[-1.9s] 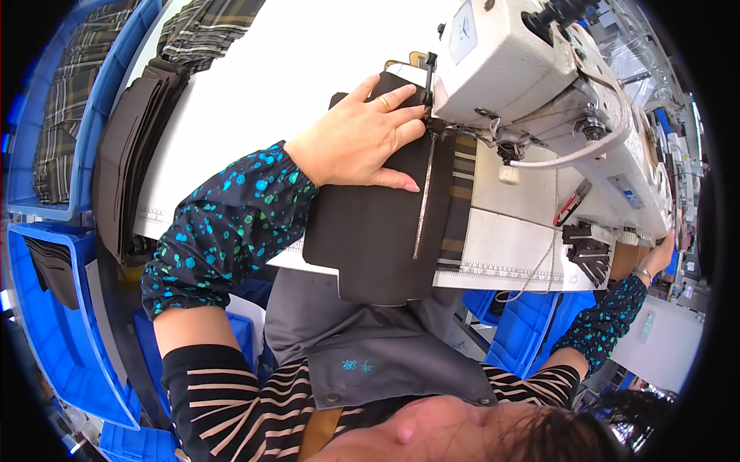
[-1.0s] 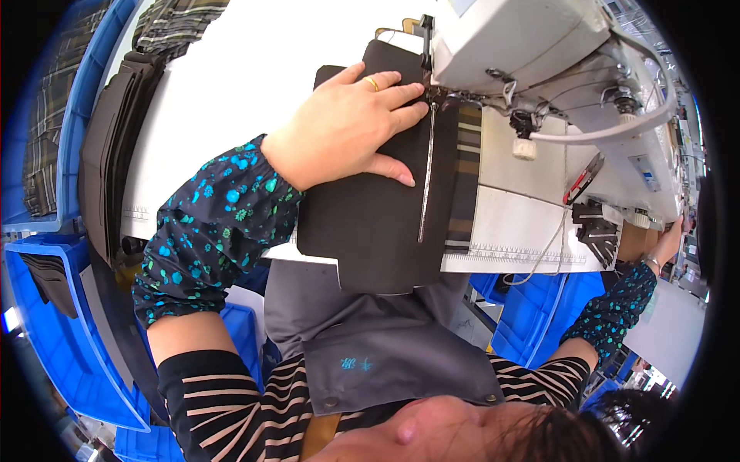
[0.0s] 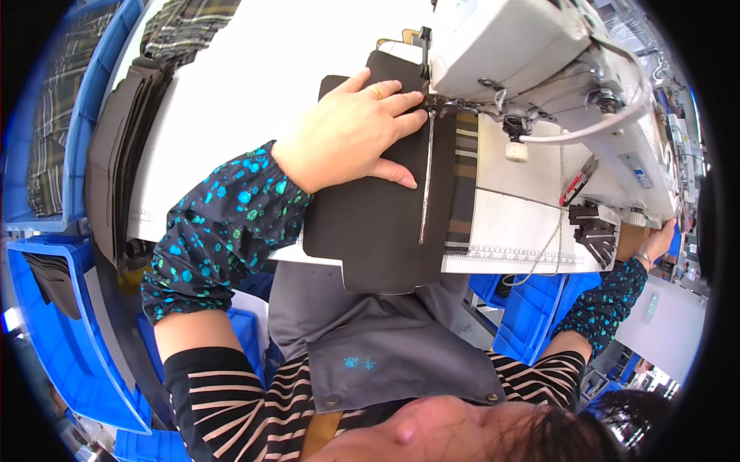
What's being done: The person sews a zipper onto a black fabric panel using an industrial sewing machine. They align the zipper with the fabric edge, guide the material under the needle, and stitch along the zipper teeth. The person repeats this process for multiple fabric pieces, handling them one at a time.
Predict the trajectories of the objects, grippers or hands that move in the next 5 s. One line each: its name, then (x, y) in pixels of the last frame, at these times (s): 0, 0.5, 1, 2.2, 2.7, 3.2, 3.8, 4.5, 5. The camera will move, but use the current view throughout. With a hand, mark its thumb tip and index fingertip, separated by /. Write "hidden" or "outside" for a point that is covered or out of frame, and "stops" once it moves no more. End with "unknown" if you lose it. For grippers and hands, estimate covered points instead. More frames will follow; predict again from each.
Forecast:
black fabric panel with zipper and plaid lining: (393, 179) (389, 172) (389, 173) (392, 165) (394, 168) (392, 161) (393, 159) (398, 135) (400, 127)
left hand: (406, 179)/(419, 108) (404, 176)/(412, 111) (399, 179)/(409, 116) (403, 185)/(416, 129) (398, 197)/(414, 130) (400, 189)/(413, 121) (402, 190)/(411, 119) (397, 187)/(411, 120) (403, 186)/(408, 125)
right hand: (673, 219)/(669, 213) (590, 215)/(595, 203) (427, 185)/(433, 137) (506, 113)/(496, 103) (430, 191)/(437, 144) (426, 191)/(434, 141) (424, 185)/(437, 135) (418, 204)/(424, 138) (418, 199)/(429, 143)

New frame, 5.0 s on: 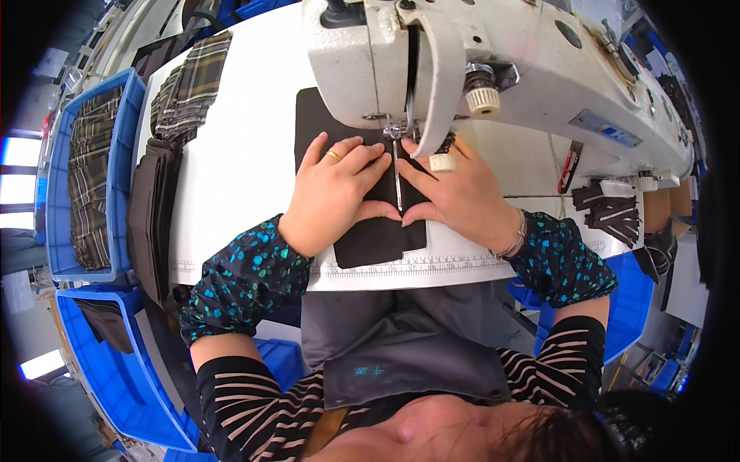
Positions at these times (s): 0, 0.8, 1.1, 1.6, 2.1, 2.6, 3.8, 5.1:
black fabric panel with zipper and plaid lining: (377, 162) (375, 153) (374, 152) (373, 139) (372, 135) stops
left hand: (391, 214)/(384, 157) (386, 205)/(384, 153) (387, 213)/(390, 171) (392, 196)/(391, 156) (393, 212)/(389, 172) (391, 216)/(388, 169) (376, 166)/(378, 158) (378, 201)/(398, 178)
right hand: (410, 223)/(406, 170) (408, 220)/(406, 170) (407, 233)/(405, 189) (410, 217)/(404, 173) (411, 203)/(408, 168) (404, 195)/(402, 164) (416, 185)/(408, 172) (418, 201)/(424, 203)

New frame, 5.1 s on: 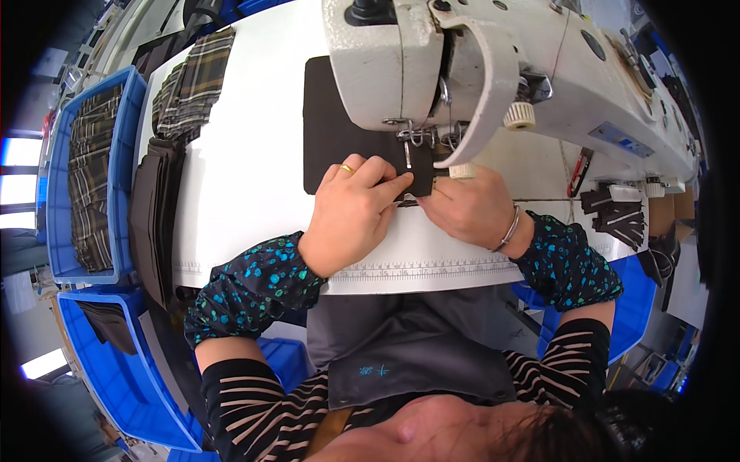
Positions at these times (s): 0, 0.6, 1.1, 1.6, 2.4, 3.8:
left hand: (386, 202)/(407, 179) (388, 204)/(406, 177) (392, 216)/(408, 177) (373, 212)/(400, 172) (403, 212)/(405, 176) (396, 179)/(403, 151)
right hand: (427, 202)/(434, 204) (428, 210)/(437, 211) (427, 198)/(429, 191) (429, 187)/(410, 163) (430, 199)/(419, 179) (428, 177)/(419, 160)

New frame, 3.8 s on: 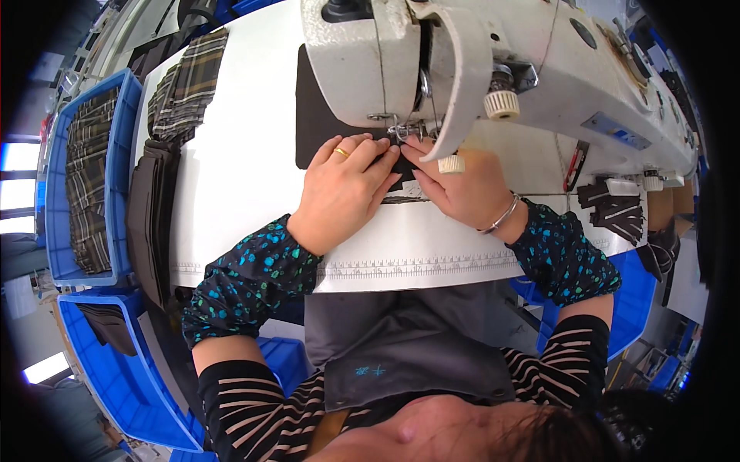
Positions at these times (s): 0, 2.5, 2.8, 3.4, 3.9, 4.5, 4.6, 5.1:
black fabric panel with zipper and plaid lining: (365, 125) (360, 124) (365, 120) (382, 138) (442, 146) (451, 143) stops
left hand: (389, 176)/(396, 147) (393, 172)/(393, 148) (393, 173)/(394, 146) (432, 191)/(414, 153) (396, 190)/(398, 169) (431, 187)/(438, 166) (441, 179)/(448, 151) (417, 161)/(437, 128)

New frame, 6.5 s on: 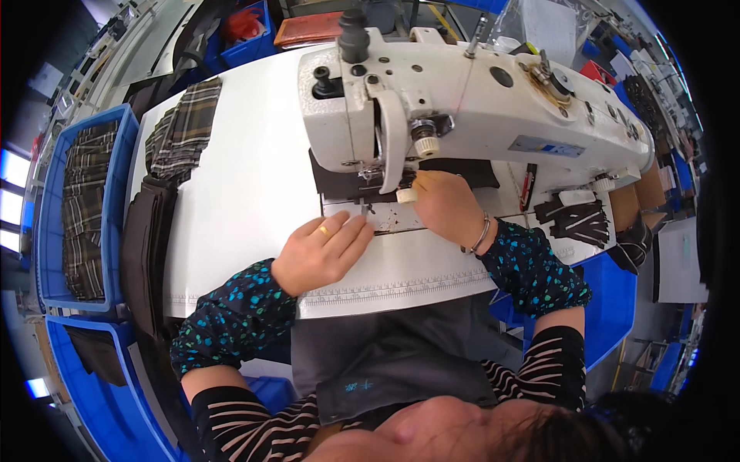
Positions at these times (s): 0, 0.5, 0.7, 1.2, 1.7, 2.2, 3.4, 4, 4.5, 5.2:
left hand: (355, 233)/(364, 214) (326, 184)/(339, 163) (326, 184)/(346, 162) (322, 183)/(325, 172) (321, 186)/(317, 179) (309, 170)/(318, 152) (354, 214)/(362, 188) (355, 211)/(369, 185) (359, 211)/(371, 187) (356, 214)/(363, 188)
right hand: (412, 201)/(403, 186) (406, 199)/(417, 195) (397, 190)/(407, 188) (402, 192)/(397, 184) (397, 200)/(397, 182) (388, 221)/(380, 188) (656, 125)/(649, 123) (653, 165)/(654, 157) (647, 163)/(643, 152) (657, 169)/(658, 162)

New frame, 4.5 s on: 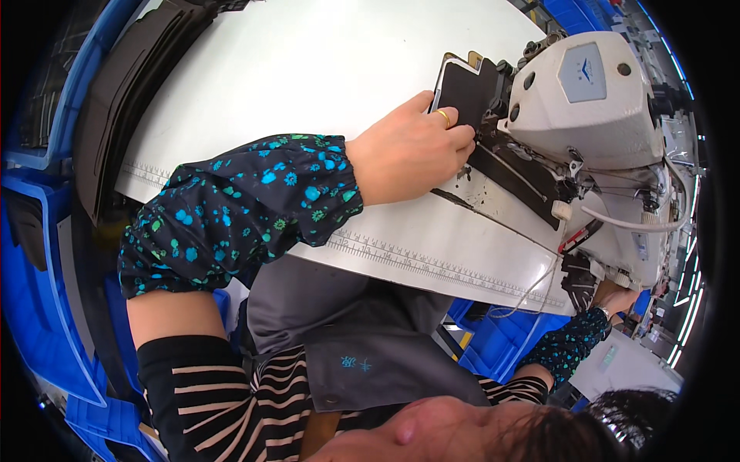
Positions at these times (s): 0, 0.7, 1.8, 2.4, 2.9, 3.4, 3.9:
black fabric panel with zipper and plaid lining: (497, 150) (495, 150) (497, 153) (499, 150) (499, 152) (500, 149) (466, 214)
left hand: (437, 160)/(461, 144) (432, 161)/(455, 140) (431, 162)/(450, 139) stops
right hand: (636, 278)/(638, 267) (644, 291)/(646, 286) (456, 170)/(473, 160) (458, 165)/(470, 136) (457, 167)/(468, 141) (471, 163)/(481, 148) (446, 201)/(461, 165)

